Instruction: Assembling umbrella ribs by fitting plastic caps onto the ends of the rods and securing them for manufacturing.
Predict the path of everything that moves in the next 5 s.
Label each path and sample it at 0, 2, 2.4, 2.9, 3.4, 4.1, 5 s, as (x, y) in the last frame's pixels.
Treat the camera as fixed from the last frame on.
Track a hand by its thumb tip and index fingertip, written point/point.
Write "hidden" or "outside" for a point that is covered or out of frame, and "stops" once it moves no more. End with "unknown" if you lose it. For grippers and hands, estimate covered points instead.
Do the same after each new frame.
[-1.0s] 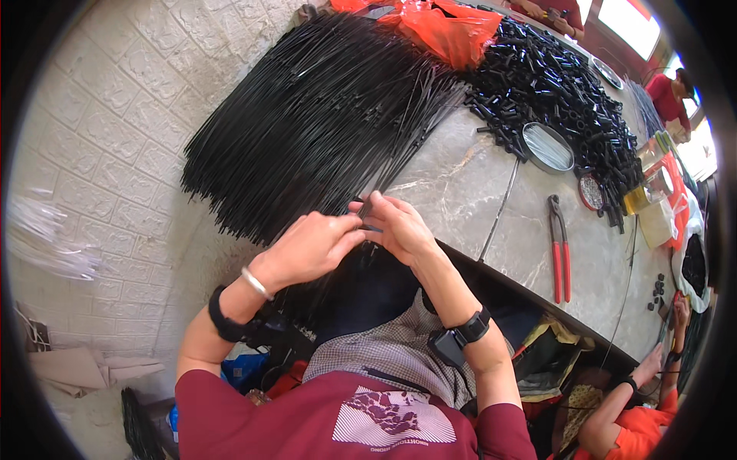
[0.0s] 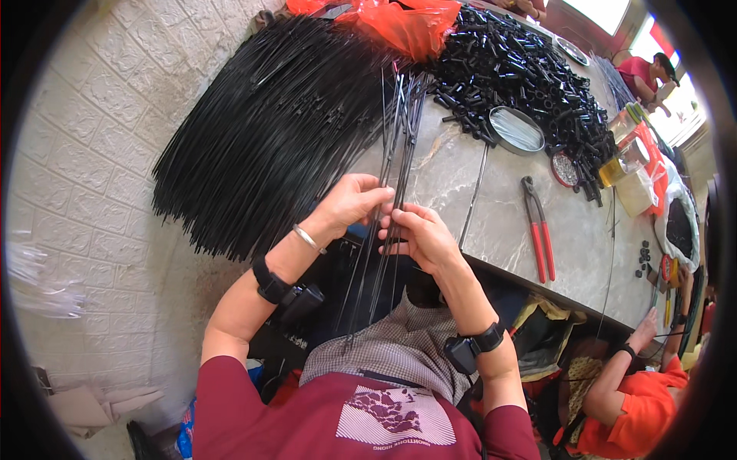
bundle of black umbrella ribs: (389, 207) (615, 162) (624, 189) (549, 184) (521, 206) (524, 240) (545, 265)
left hand: (393, 187)/(389, 198) (375, 130)/(367, 93) (459, 126)/(452, 111) (555, 196)/(560, 204) (506, 229)/(487, 85) (540, 226)/(558, 203) (570, 238)/(582, 223)
right hand: (395, 209)/(383, 210) (630, 182)/(605, 160) (625, 208)/(610, 203) (551, 239)/(529, 230) (520, 273)/(498, 270) (494, 318)/(478, 291) (529, 325)/(509, 312)

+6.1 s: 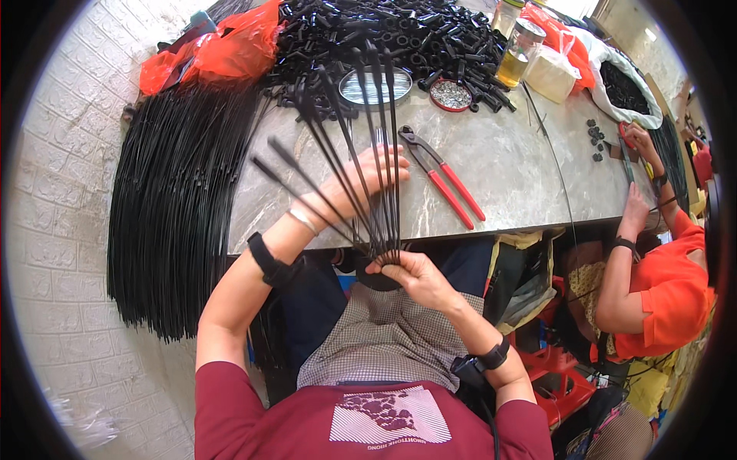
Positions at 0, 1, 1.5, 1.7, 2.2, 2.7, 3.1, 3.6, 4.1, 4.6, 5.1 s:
bundle of black umbrella ribs: (378, 219) (386, 222) (393, 222) (395, 222) (398, 223) (394, 224) stops
red-handled pliers: (441, 176) (441, 176) (441, 176) (441, 176) (441, 176) (434, 163) (471, 158) (461, 145) stops
thin silver wire: hidden hidden hidden hidden hidden hidden hidden hidden hidden (396, 102) (400, 126)
left hand: (385, 192)/(406, 175) (399, 251)/(433, 237) stops
right hand: (383, 269)/(371, 267) (465, 198)/(464, 191) (398, 170)/(379, 152) (392, 165)/(383, 159) (380, 163)/(389, 154) (431, 171)/(436, 151) (460, 174)/(465, 144) (382, 163)/(393, 143) (383, 95)/(384, 94) (408, 98)/(406, 97) (418, 123)/(410, 122)

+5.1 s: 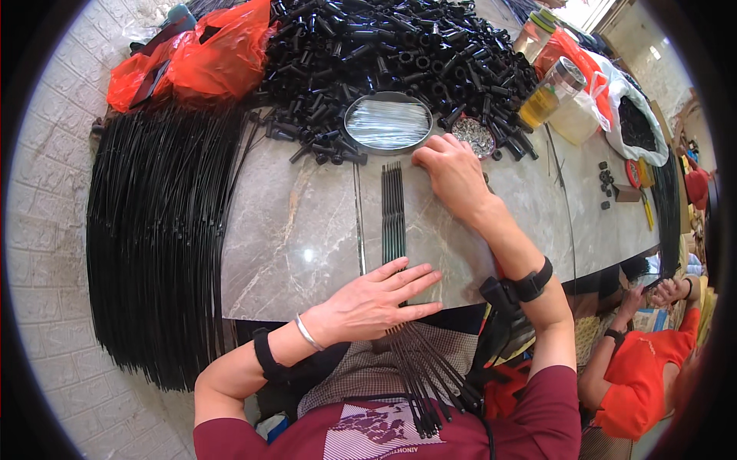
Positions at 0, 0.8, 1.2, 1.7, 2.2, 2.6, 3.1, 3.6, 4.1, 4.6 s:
bundle of black umbrella ribs: (395, 287) (395, 288) (394, 288) (393, 287) (392, 288) (392, 289) (393, 288) (396, 291) (408, 278) (404, 274)
thin silver wire: (408, 167) (405, 166) (404, 168) (402, 168) (400, 167) (407, 159) (422, 169) (416, 164) hidden hidden
right hand: (429, 165)/(420, 163) (426, 164)/(417, 161) (428, 170)/(418, 165) (424, 170)/(417, 166) (422, 164)/(414, 162) (423, 160)/(420, 152) (447, 165)/(448, 165) (435, 167)/(436, 163) stops

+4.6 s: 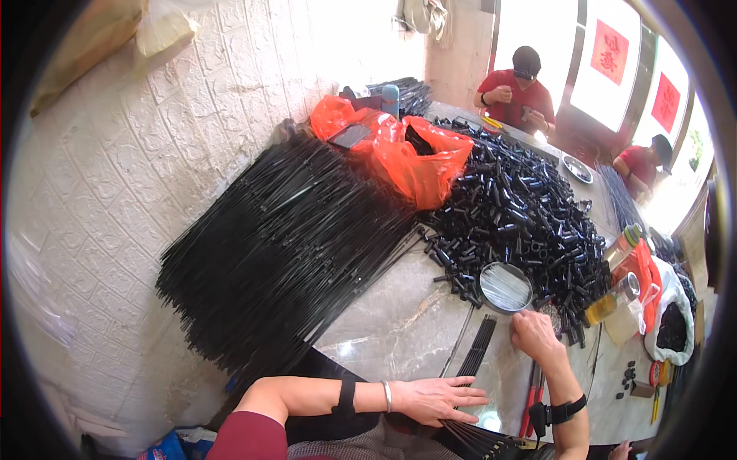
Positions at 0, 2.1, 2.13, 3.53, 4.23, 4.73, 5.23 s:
bundle of black umbrella ribs: (457, 391) (450, 398) (449, 398) (448, 397) (445, 395) (438, 393) (470, 369)
left hand: (433, 424)/(478, 420) (439, 416)/(477, 418) (439, 416)/(477, 418) (438, 416)/(473, 418) (432, 414)/(475, 421) (433, 416)/(467, 414) (450, 420)/(481, 420)
right hand: (518, 328)/(519, 328) (526, 321)/(525, 322) (527, 323)/(525, 323) (521, 325)/(515, 323) (518, 326)/(512, 322) (512, 318)/(506, 311) (516, 325)/(513, 320)

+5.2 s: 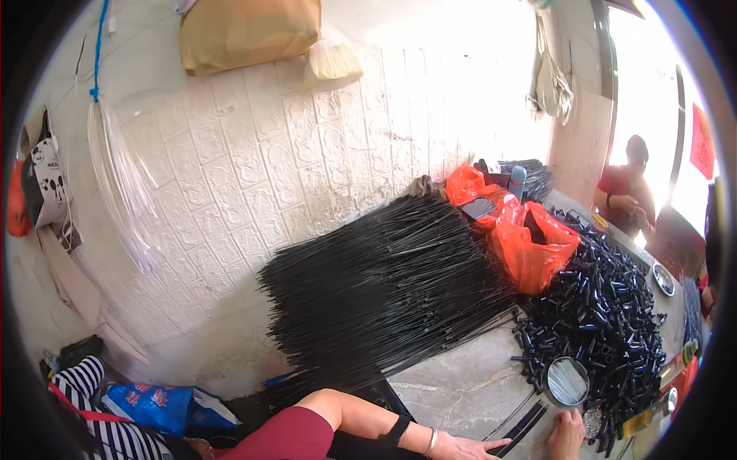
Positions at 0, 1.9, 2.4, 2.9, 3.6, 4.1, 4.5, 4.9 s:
bundle of black umbrella ribs: (504, 446) outside stops

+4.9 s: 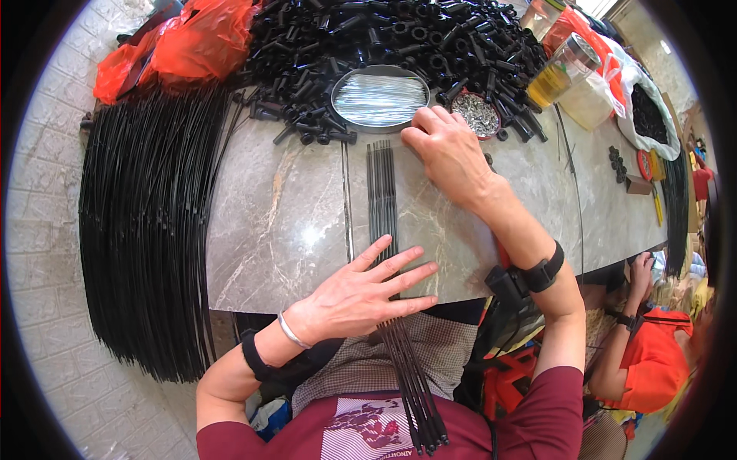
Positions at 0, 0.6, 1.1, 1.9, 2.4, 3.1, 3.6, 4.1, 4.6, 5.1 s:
left hand: (381, 303)/(437, 298) (392, 306)/(438, 293) (394, 308)/(437, 294) (393, 306)/(436, 295) (390, 310)/(436, 295) (395, 308)/(435, 294) stops

